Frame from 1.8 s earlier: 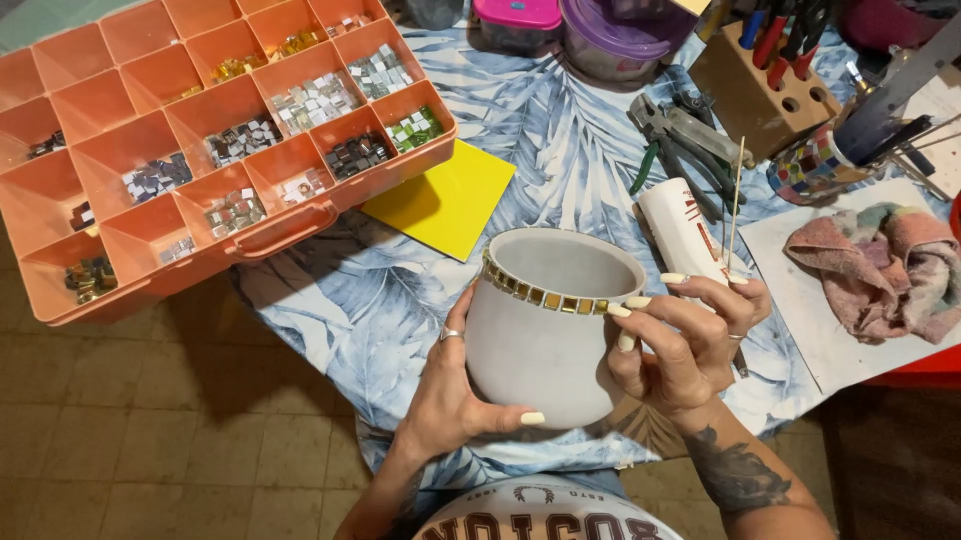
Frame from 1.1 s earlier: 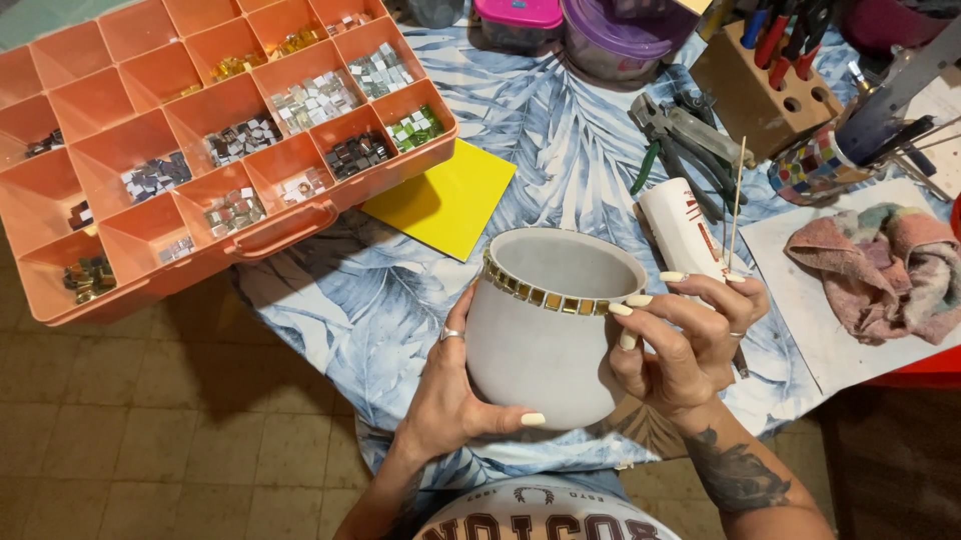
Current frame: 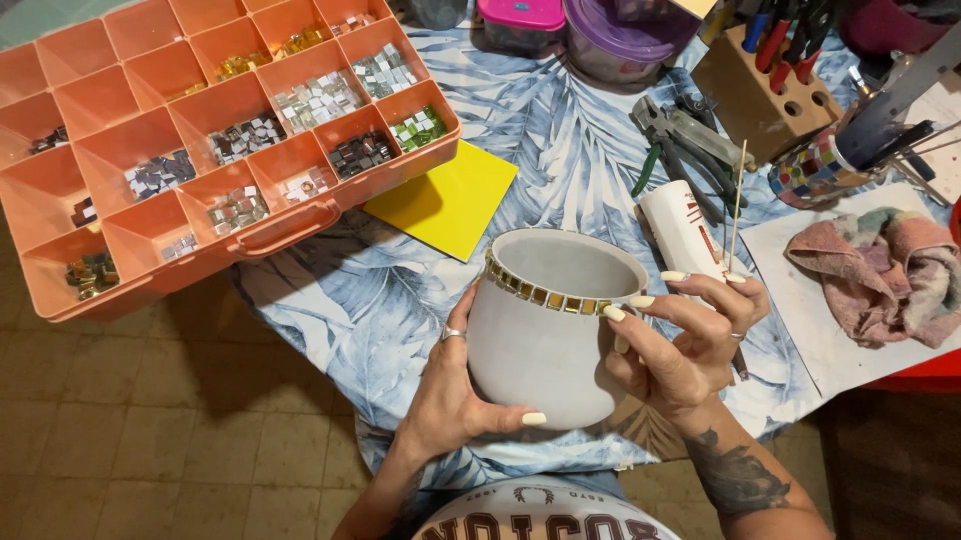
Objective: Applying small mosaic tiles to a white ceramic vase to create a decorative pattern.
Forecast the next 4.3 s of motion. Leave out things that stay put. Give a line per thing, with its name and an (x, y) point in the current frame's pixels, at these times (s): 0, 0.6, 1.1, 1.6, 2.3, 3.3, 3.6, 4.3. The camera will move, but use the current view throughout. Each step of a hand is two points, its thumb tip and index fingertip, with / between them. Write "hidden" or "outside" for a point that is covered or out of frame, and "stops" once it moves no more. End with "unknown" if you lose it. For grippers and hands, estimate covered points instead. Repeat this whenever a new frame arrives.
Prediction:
left hand: (536, 417)/(475, 276) (538, 419)/(476, 277) (536, 420)/(475, 276) (536, 421)/(474, 278) (535, 421)/(478, 277) (529, 420)/(474, 275) (521, 426)/(475, 280) (590, 430)/(572, 400)
right hand: (620, 344)/(611, 321) (635, 336)/(632, 315) (592, 344)/(604, 293) (581, 342)/(586, 292) (603, 357)/(645, 284) (685, 286)/(600, 297) (654, 234)/(621, 313) (654, 245)/(624, 309)

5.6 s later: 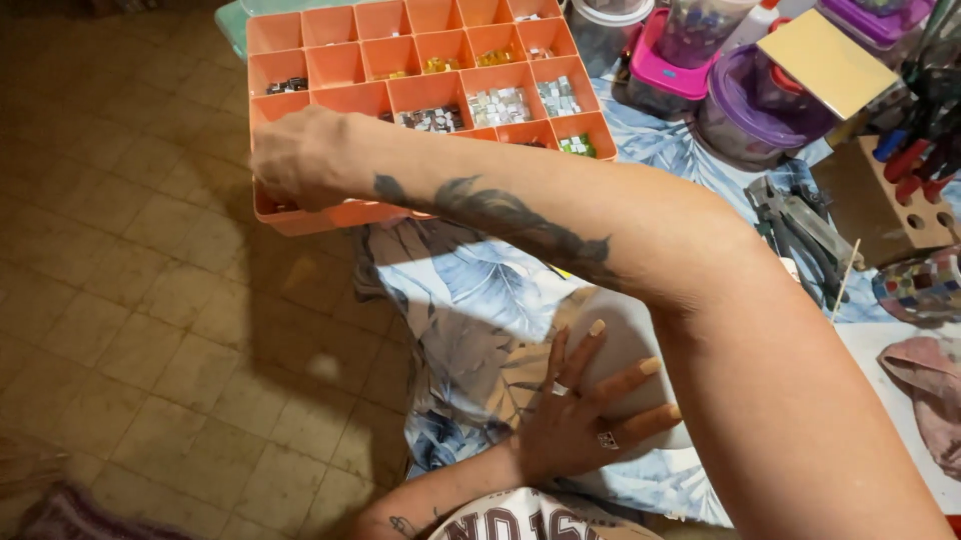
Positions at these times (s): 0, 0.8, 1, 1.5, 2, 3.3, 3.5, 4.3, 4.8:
white ceramic vase: (628, 364) (620, 371) (618, 372) (618, 365) (662, 353) stops
right hand: (303, 172)/(311, 204) (284, 168)/(302, 182) (285, 174)/(298, 183) (288, 175)/(314, 176) (559, 109)/(592, 129) (731, 378)/(737, 378) (740, 370)/(737, 349) (785, 358)/(779, 345) (763, 365)/(774, 348)

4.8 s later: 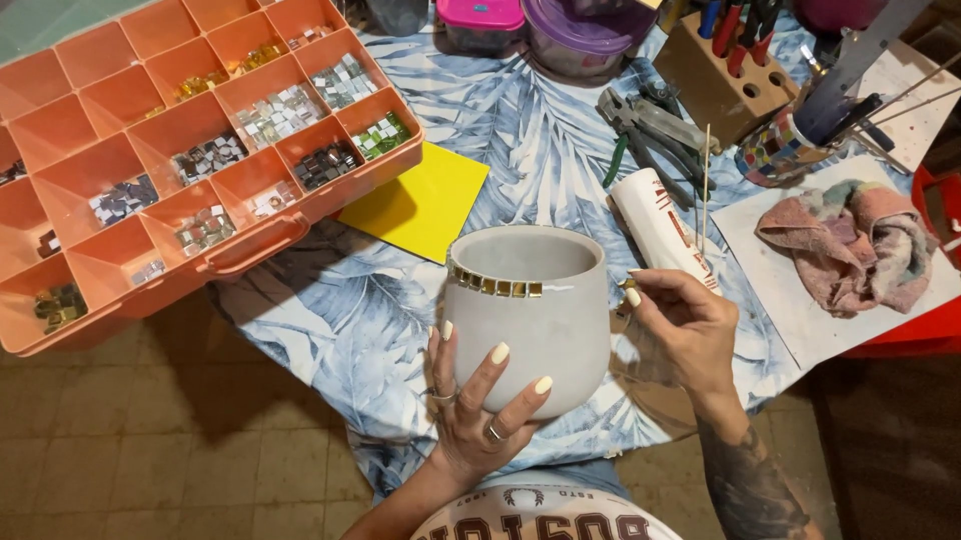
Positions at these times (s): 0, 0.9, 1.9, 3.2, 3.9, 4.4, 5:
small gold mosaic tile: (626, 282) (627, 279) (591, 281) (548, 291) stops
right hand: (631, 296)/(636, 275) (627, 297)/(635, 266) (595, 303)/(603, 285) (555, 299)/(553, 282) stops

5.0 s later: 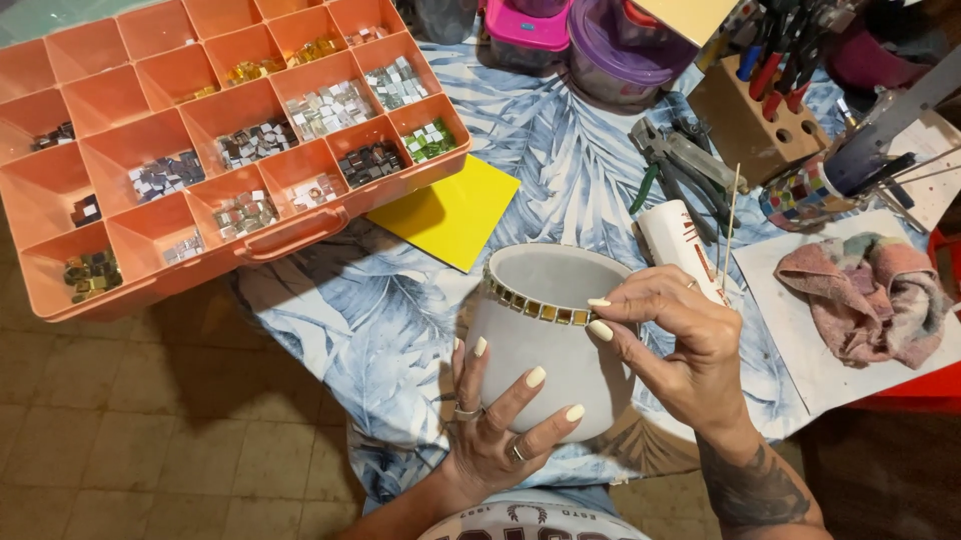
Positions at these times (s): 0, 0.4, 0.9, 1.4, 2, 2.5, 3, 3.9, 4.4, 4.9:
right hand: (596, 326)/(600, 309) (597, 328)/(600, 310) (595, 329)/(597, 312) (591, 330)/(595, 312) (630, 359)/(621, 346) (602, 362)/(597, 349) (598, 362)/(595, 342) (594, 355)/(593, 342) (603, 343)/(600, 332) (605, 343)/(601, 333)

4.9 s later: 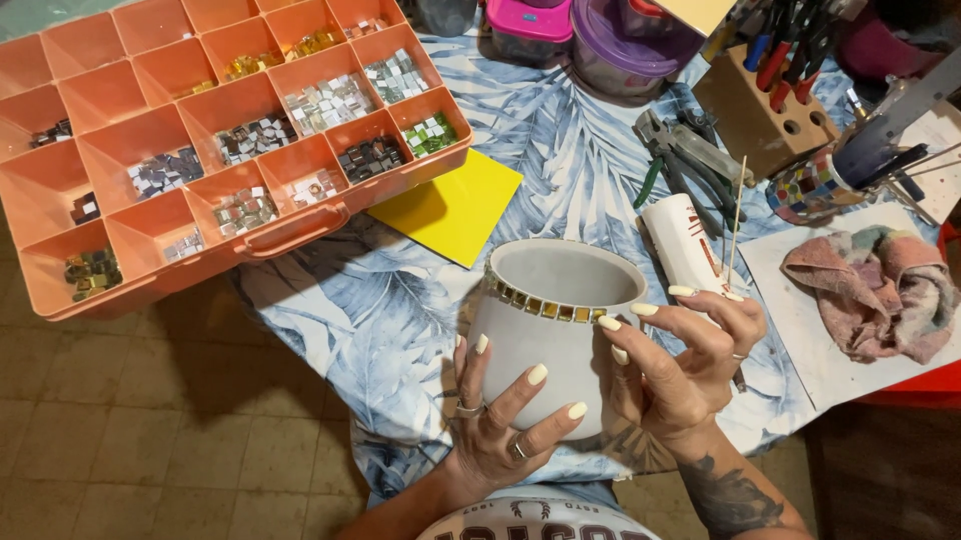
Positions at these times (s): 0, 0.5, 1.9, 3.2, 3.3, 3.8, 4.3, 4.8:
thin wooden skewer: (736, 222) (736, 222) (736, 222) (807, 431) (807, 400) (790, 400) (783, 411) (774, 416)
left hand: (557, 413)/(575, 411) (554, 411)/(575, 409) (593, 423)/(584, 414) (556, 411)/(579, 409) (557, 413)/(576, 408) (575, 416)/(579, 406) stops
right hand: (611, 336)/(607, 326) (610, 337)/(605, 323) (751, 226)/(763, 251) (711, 392)/(688, 369) (750, 395)/(712, 362) (691, 365)/(659, 359) (669, 364)/(642, 351) (658, 366)/(633, 348)

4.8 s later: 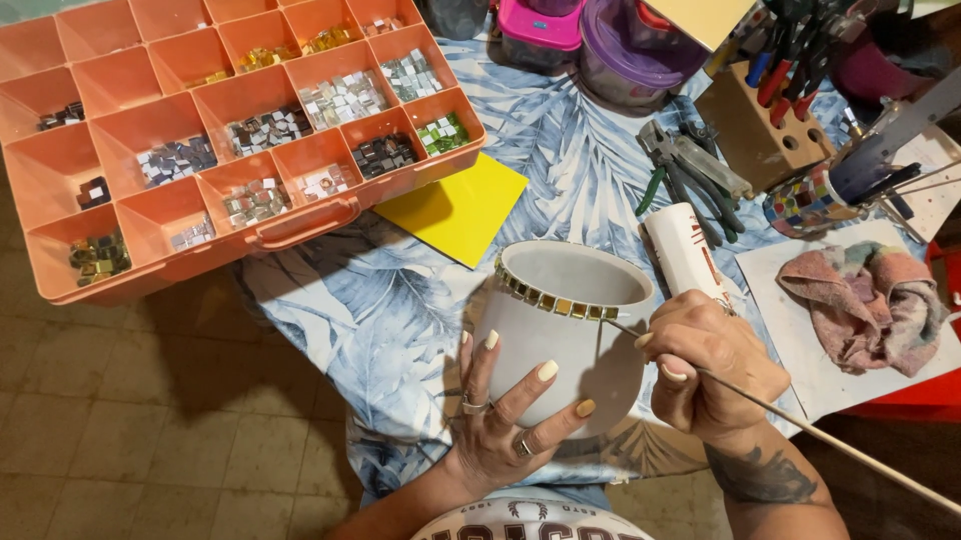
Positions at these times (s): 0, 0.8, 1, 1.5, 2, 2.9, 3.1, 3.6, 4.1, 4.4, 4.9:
thin wooden skewer: (784, 414) (781, 411) (783, 408) (791, 392) (776, 415) (762, 425) (760, 425) (760, 429) (742, 336) (653, 282) (574, 233)
small gold mosaic tile: (610, 312) (610, 312) (609, 313) (612, 312) (612, 311) (615, 311) (615, 311) (614, 312) (610, 313) (606, 311) (584, 311)
left hand: (576, 409)/(586, 404) (582, 410)/(585, 406) (584, 415)/(585, 407) (562, 408)/(588, 405) (571, 407)/(588, 402) (586, 415)/(589, 403) (587, 415)/(590, 403) (587, 417)/(587, 403) (590, 419)/(585, 406) (585, 424)/(583, 404) (572, 419)/(564, 404)
right hand: (674, 362)/(646, 346) (666, 352)/(644, 332) (672, 347)/(649, 332) (724, 368)/(683, 349) (671, 367)/(641, 347) (651, 362)/(631, 341) (648, 360)/(629, 339) (644, 365)/(623, 344) (797, 346)/(754, 333) (656, 322)/(657, 347) (664, 315)/(657, 303)

